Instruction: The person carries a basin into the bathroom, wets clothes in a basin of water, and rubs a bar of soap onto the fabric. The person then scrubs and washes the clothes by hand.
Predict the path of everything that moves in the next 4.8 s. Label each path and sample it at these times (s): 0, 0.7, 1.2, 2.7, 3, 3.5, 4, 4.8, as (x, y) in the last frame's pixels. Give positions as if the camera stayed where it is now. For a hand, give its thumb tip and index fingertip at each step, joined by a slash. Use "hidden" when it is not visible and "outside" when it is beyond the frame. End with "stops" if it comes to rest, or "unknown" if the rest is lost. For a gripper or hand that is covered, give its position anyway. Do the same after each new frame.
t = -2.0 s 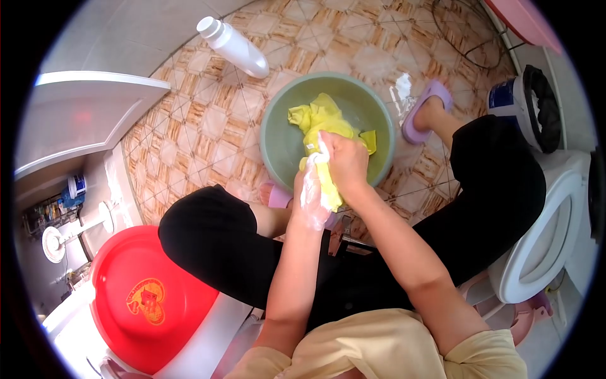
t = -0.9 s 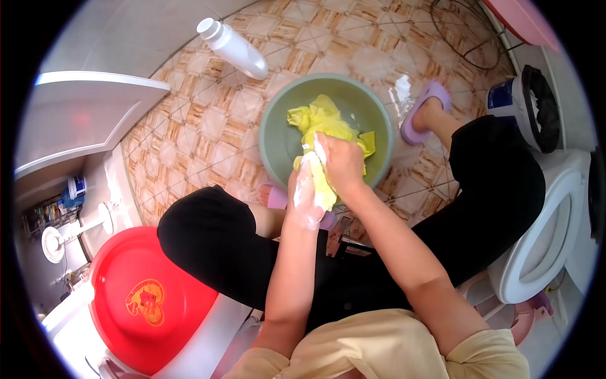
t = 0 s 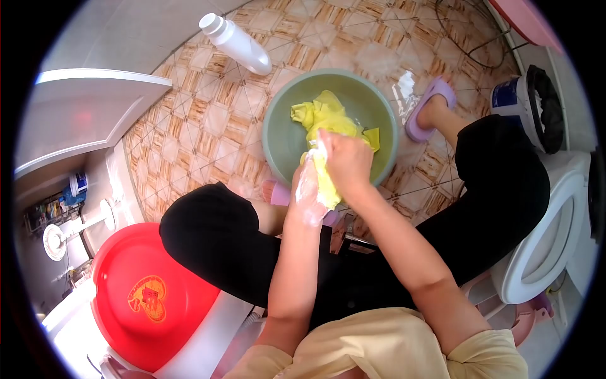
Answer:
yellow garment: (329, 131) (329, 151) (322, 147) (329, 132) (331, 132) (334, 135) (326, 146) (329, 130)
left hand: (313, 152)/(326, 147) (301, 137)/(329, 135) (289, 137)/(298, 128) (310, 142)/(326, 142) (306, 153)/(321, 152) (292, 150)/(312, 138) (296, 138)/(318, 129) (312, 142)/(322, 137)
right hand: (305, 149)/(318, 167) (336, 117)/(333, 132) (341, 121)/(338, 123) (311, 146)/(321, 158) (302, 156)/(312, 168) (289, 169)/(304, 175) (324, 130)/(325, 132) (310, 143)/(322, 152)

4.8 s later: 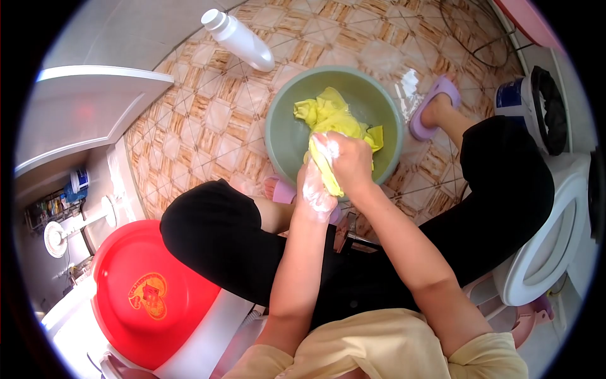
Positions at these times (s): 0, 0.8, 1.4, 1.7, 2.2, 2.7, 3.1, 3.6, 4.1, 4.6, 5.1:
left hand: (315, 140)/(326, 134) (308, 135)/(322, 134) (307, 142)/(320, 137) (309, 143)/(320, 141) (311, 140)/(322, 136) (304, 147)/(317, 144) (309, 141)/(317, 139) (312, 138)/(322, 137) (310, 144)/(322, 137) (294, 150)/(305, 147) (298, 149)/(306, 155)
right hand: (313, 141)/(326, 150) (307, 152)/(322, 163) (319, 143)/(328, 155) (317, 145)/(325, 155) (316, 145)/(326, 155) (303, 163)/(314, 171) (321, 149)/(328, 160) (322, 143)/(330, 153) (316, 148)/(324, 156) (294, 168)/(305, 171) (295, 177)/(308, 183)

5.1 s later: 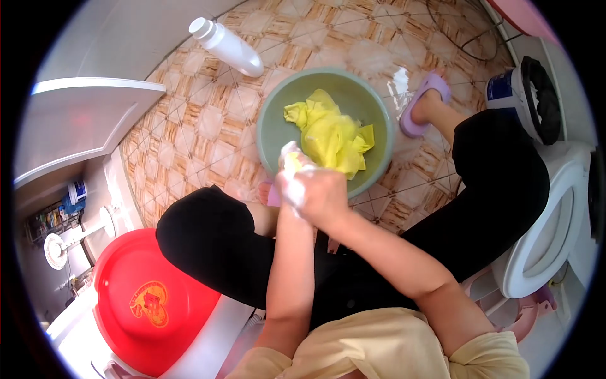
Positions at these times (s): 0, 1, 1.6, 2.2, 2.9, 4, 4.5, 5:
yellow garment: (330, 135) (325, 130) (325, 130) (318, 148) (315, 145) (325, 136) (325, 136) (329, 139)
left hand: (286, 152)/(295, 157) (299, 148)/(309, 144) (298, 146)/(309, 139) (290, 139)/(307, 129) (289, 137)/(294, 125) (286, 156)/(297, 145) (278, 149)/(295, 147) (314, 146)/(314, 132)
right hand: (283, 180)/(297, 185) (304, 158)/(313, 162) (307, 160)/(313, 160) (321, 129)/(324, 134) (339, 104)/(331, 114) (282, 177)/(287, 174) (282, 176)/(289, 173) (362, 91)/(353, 93)

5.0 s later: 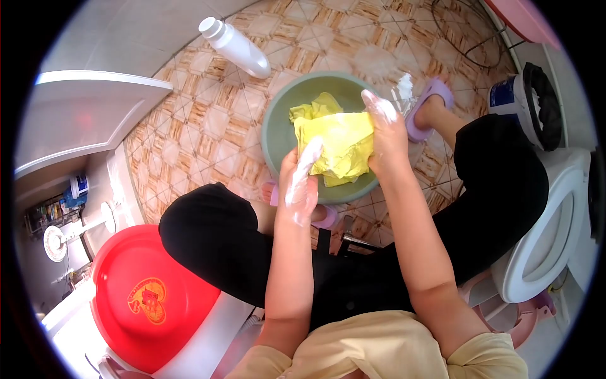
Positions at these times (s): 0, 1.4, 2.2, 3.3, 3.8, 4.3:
yellow garment: (334, 139) (333, 134) (336, 126) (330, 123) (335, 130) (337, 133)
left hand: (320, 145)/(320, 132) (304, 155)/(322, 140) (307, 148)/(323, 138) (305, 145)/(323, 136) (302, 151)/(323, 140) (303, 158)/(316, 154)
right hand: (367, 93)/(359, 95) (291, 177)/(296, 178) (309, 149)/(318, 152) (310, 142)/(321, 150) (303, 153)/(313, 158) (297, 166)/(304, 166)

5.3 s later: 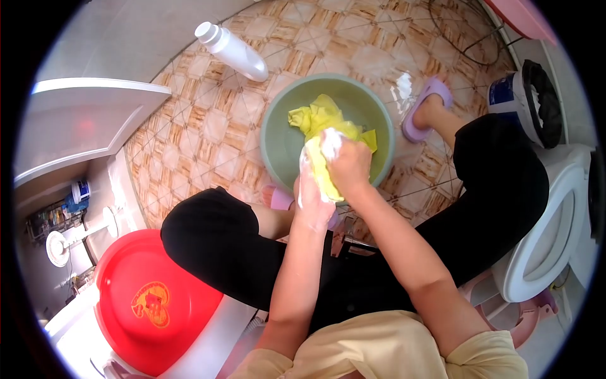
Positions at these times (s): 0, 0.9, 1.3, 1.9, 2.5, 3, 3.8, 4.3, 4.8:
yellow garment: (324, 130) (321, 148) (326, 129) (335, 132) (334, 137) (321, 150) (330, 149) (334, 139) (307, 149)
left hand: (304, 153)/(320, 145) (280, 140)/(296, 127) (300, 141)/(317, 131) (303, 145)/(322, 136) (298, 156)/(314, 145) (294, 148)/(306, 135) (320, 150)/(319, 141) (309, 162)/(318, 155) (307, 147)/(319, 146)
right hand: (314, 155)/(318, 156) (341, 107)/(333, 120) (300, 153)/(307, 154) (301, 164)/(310, 167) (294, 171)/(305, 174) (321, 133)/(331, 139) (343, 104)/(346, 126) (289, 175)/(301, 176) (302, 154)/(314, 160)

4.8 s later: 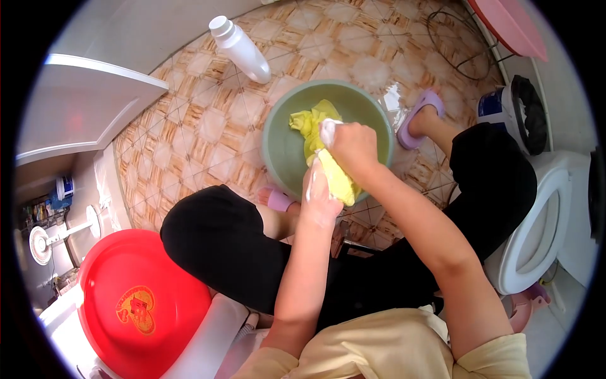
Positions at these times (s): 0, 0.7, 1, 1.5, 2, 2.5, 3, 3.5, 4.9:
yellow garment: (320, 147) (347, 142) (351, 139) (346, 133) (342, 131) (336, 145) (333, 141) (335, 131) (341, 133)
left hand: (320, 146)/(332, 145) (319, 164)/(333, 163) (318, 156)/(334, 154) (323, 159)/(337, 155) (323, 154)/(340, 155) (300, 133)/(323, 126) (307, 143)/(308, 136) (323, 151)/(333, 147) (321, 147)/(332, 153)
right hand: (316, 151)/(327, 157) (315, 167)/(323, 175) (317, 164)/(326, 167) (320, 160)/(327, 165) (325, 153)/(333, 160) (344, 135)/(339, 135) (333, 146)/(328, 146) (328, 155)/(327, 149) (321, 161)/(328, 161)

